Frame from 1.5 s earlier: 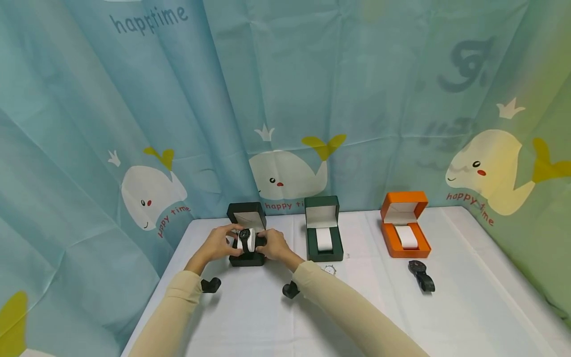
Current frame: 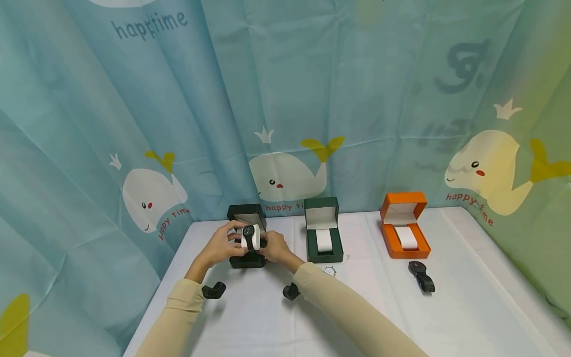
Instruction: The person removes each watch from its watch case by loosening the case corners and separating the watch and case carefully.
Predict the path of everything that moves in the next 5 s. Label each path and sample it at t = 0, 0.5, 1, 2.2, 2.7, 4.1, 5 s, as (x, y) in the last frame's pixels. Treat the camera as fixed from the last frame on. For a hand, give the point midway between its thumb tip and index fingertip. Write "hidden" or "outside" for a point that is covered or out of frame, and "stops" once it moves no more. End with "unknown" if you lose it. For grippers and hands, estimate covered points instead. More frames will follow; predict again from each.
right hand: (257, 245) (256, 245) (257, 243) (257, 226) (256, 230) (249, 237) (252, 239)

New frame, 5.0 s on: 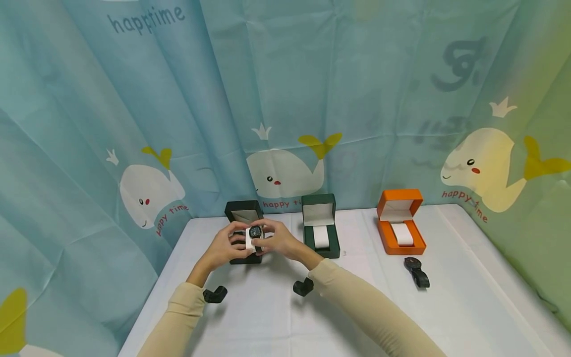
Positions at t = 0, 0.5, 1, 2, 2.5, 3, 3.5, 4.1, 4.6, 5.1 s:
black round-dial watch with slim strap: (256, 236) (254, 236) (255, 236) (259, 236) (262, 235) (266, 236) (270, 237) (270, 238) (270, 242) (263, 253)
right hand: (249, 235) (249, 237) (250, 238) (254, 239) (258, 236) (260, 233) (263, 235) (264, 237) (263, 241) (255, 252)

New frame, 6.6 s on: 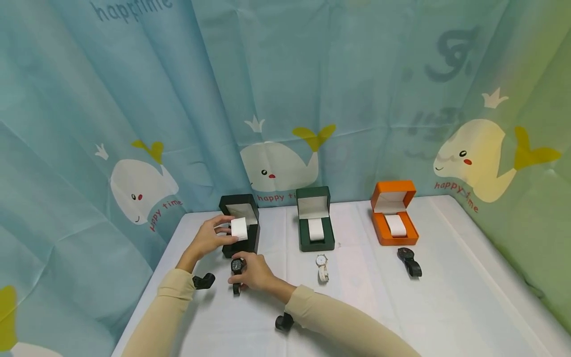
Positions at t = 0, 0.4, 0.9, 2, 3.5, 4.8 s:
right hand: (229, 271) (229, 271) (231, 273) (231, 271) (235, 267) (255, 252)

